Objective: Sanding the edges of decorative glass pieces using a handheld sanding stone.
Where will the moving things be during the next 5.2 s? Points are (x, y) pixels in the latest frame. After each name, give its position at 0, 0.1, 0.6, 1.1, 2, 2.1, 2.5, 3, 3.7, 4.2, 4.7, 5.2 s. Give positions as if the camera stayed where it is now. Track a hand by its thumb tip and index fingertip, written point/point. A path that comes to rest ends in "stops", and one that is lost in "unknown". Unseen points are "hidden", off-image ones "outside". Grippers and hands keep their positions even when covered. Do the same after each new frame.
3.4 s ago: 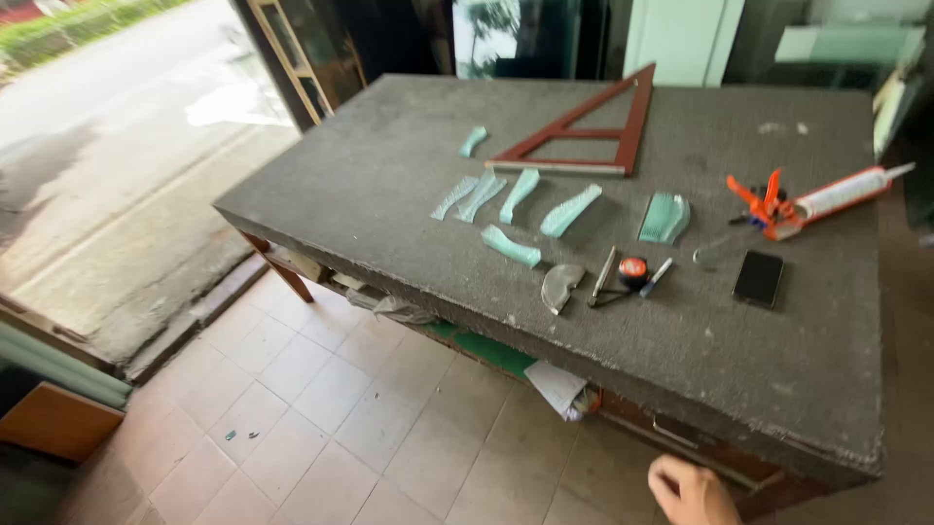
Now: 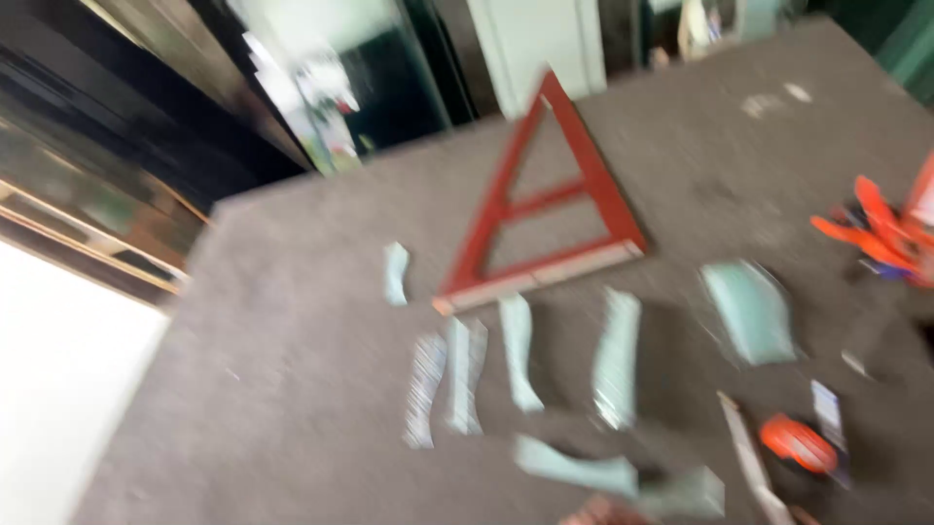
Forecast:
half-round sanding stone: hidden (724, 483) (673, 464) (678, 482) (668, 466) (665, 461) (725, 434) (711, 503) (726, 467) (720, 449) (687, 508) (683, 483)
wavy patterned glass piece: hidden (623, 431) (668, 443) (686, 441) (679, 433) (684, 434) (666, 460) (709, 457) (661, 482) (657, 470) (654, 456) (650, 457)
right hand: (814, 347)/(787, 294) (755, 454)/(740, 397) (685, 487)/(659, 448) (695, 488)/(676, 445) (682, 487)/(666, 441) (678, 494)/(667, 442) (720, 439)/(722, 410) (719, 495)/(701, 444) (706, 473)/(707, 443) (704, 457)/(696, 427) outside/(679, 482) (681, 499)/(677, 453)

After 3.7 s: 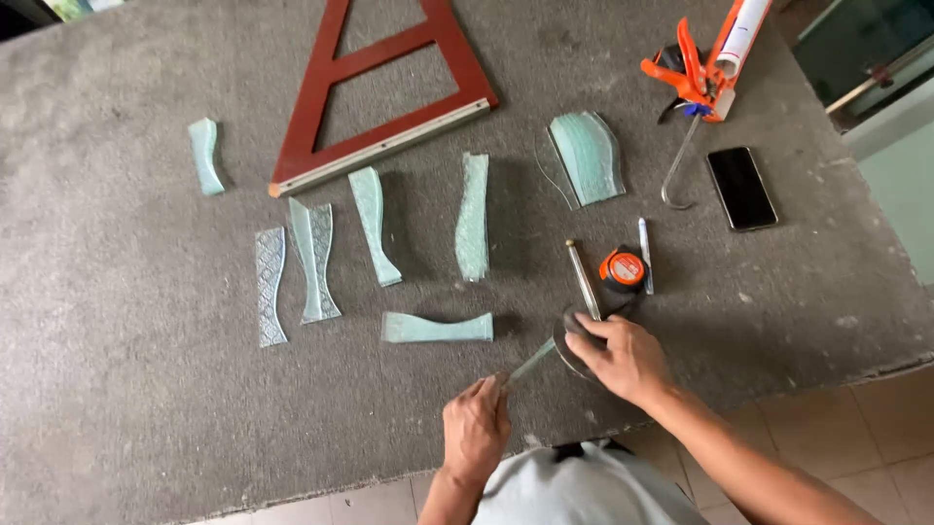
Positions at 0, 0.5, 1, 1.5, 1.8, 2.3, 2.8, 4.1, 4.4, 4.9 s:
half-round sanding stone: (578, 341) (570, 326) (539, 382) (541, 361) (533, 368) (548, 348) (566, 335) (516, 376) (517, 366) (531, 345)
wavy patterned glass piece: (528, 365) (522, 354) (516, 342) (516, 344) (510, 342) (503, 340) (511, 346) (533, 329) (538, 325) (503, 367)
left hand: (494, 381)/(503, 379) (500, 373)/(505, 366) (486, 351)/(498, 388) (487, 355)/(497, 390) (480, 363)/(492, 394) (474, 365)/(486, 398) (480, 365)/(493, 394) (500, 370)/(500, 383) (512, 377)/(507, 374) (507, 371)/(503, 375)
right hand: (560, 349)/(571, 323) (555, 336)/(561, 311) (552, 401)/(535, 361) (538, 375)/(540, 336) (543, 370)/(542, 334) (546, 374)/(549, 333) (554, 357)/(558, 325) (530, 379)/(514, 337) (531, 376)/(521, 337) (534, 355)/(530, 311)

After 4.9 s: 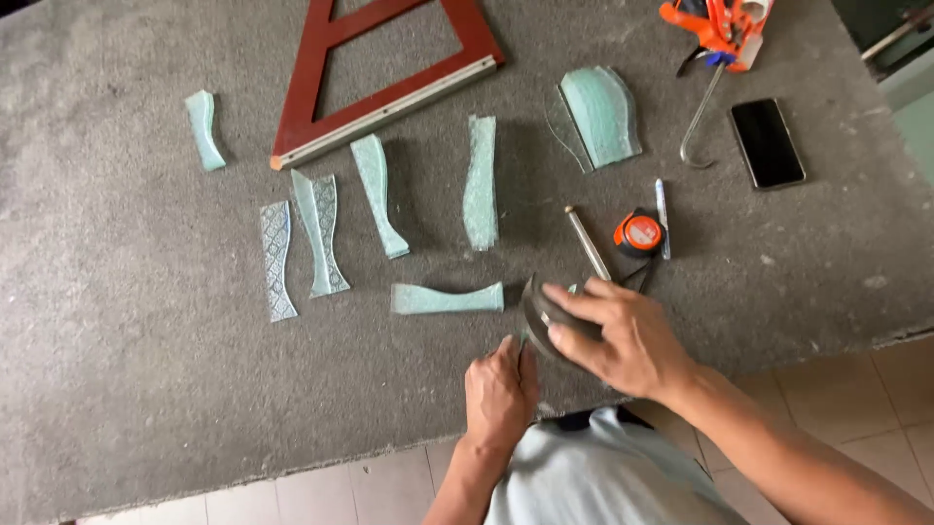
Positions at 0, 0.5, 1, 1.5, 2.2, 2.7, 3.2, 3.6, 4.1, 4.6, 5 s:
half-round sanding stone: (552, 321) (537, 343) (572, 321) (604, 303) (629, 332) (584, 225) (599, 240) (562, 308) (562, 259) (609, 280) (576, 328)
wavy patterned glass piece: (522, 344) (551, 302) (523, 341) (536, 333) (555, 316) (539, 306) (527, 305) (527, 300) (535, 305) (479, 317) (453, 301)
left hand: (527, 348)/(523, 352) (521, 347)/(519, 353) (507, 351)/(510, 364) (510, 368)/(513, 355) (562, 335)/(576, 328) (551, 337)/(558, 339) (522, 326)/(544, 318) (525, 330)/(525, 334) (528, 331)/(529, 331) (491, 323)/(486, 313) (455, 300)/(452, 301)
right hand: (554, 331)/(551, 287) (548, 349)/(536, 312) (564, 320)/(569, 289) (612, 303)/(606, 276) (618, 340)/(624, 302) (574, 221)/(584, 199) (597, 239)/(607, 200) (552, 335)/(566, 271) (560, 267)/(569, 222) (612, 281)/(623, 237) (576, 355)/(577, 293)

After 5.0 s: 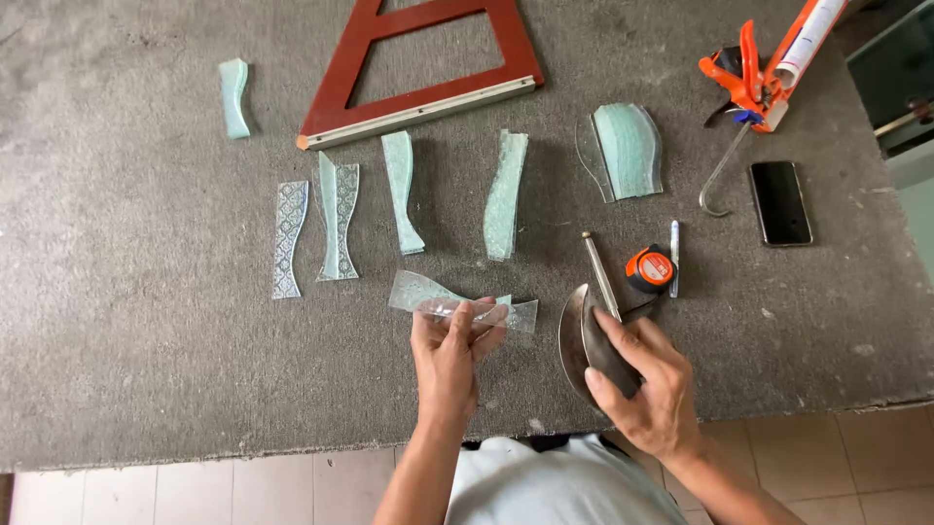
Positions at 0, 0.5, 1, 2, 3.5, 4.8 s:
half-round sanding stone: (591, 347) (582, 301) (587, 315) (603, 389) (571, 329) hidden
wavy patterned glass piece: (461, 308) (474, 317) (485, 318) (425, 339) (449, 304) hidden
left hand: (464, 306)/(458, 308) (468, 310)/(464, 312) (472, 325)/(487, 316) (421, 338)/(424, 334) (407, 323)/(416, 281) (270, 174)/(256, 185)
right hand: (588, 374)/(593, 313) (567, 322)/(580, 267) (605, 340)/(591, 284) (605, 395)/(606, 352) (481, 328)/(478, 284) unknown

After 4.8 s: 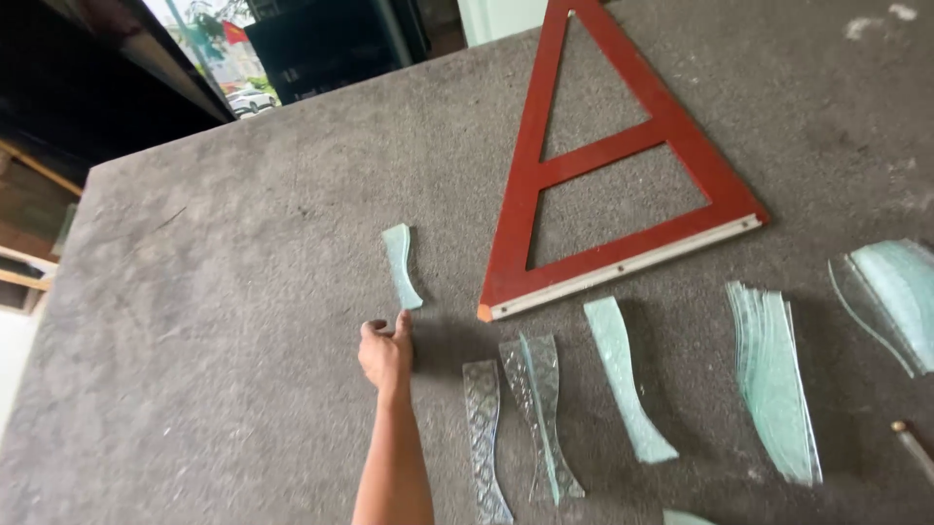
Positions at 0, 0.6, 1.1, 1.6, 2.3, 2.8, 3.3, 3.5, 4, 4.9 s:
wavy patterned glass piece: (400, 267) (406, 292) (642, 405) outside outside outside outside outside outside outside
left hand: (404, 317)/(383, 328) (400, 330)/(399, 340) (524, 464)/(525, 449) outside outside outside outside outside outside outside

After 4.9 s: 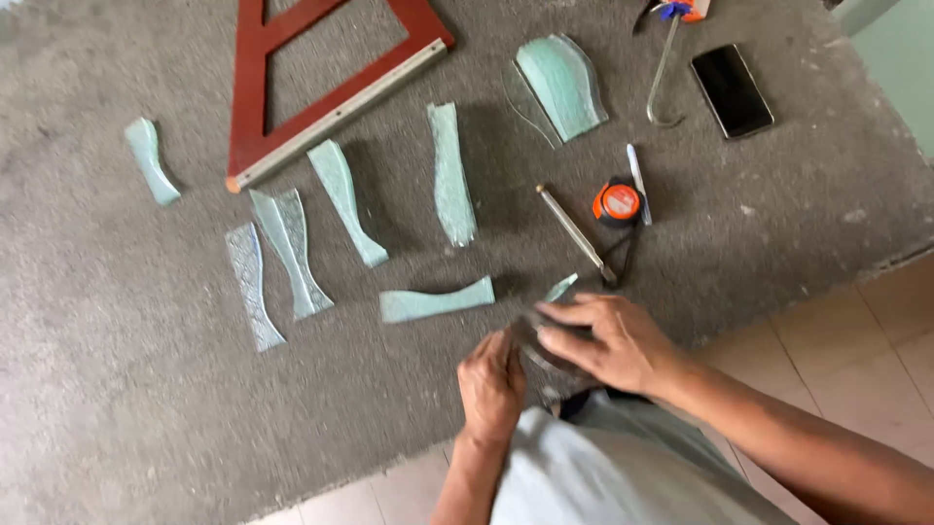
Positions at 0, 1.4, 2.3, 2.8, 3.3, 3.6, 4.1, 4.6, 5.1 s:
half-round sanding stone: (549, 343) (540, 362) (547, 328) (568, 311) (597, 295) (619, 315) (508, 336) (529, 327) (542, 274)
wavy patterned glass piece: (552, 298) (523, 307) (522, 314) (521, 325) (522, 319) (521, 299) (534, 277) (540, 276) (505, 305)
left hand: (514, 356)/(522, 338) (496, 332)/(510, 353) (494, 345)/(510, 368) (497, 344)/(514, 361) (495, 344)/(503, 352) (527, 337)/(515, 311) (512, 325)/(509, 339) (501, 318)/(507, 342) (497, 324)/(504, 322)
right hand: (554, 343)/(552, 312) (555, 373)/(530, 331) (547, 346)/(546, 302) (564, 323)/(562, 288) (591, 293)/(596, 264) (619, 294)/(604, 273) (503, 332)/(490, 311) (520, 319)/(513, 295) (538, 287)/(543, 251)

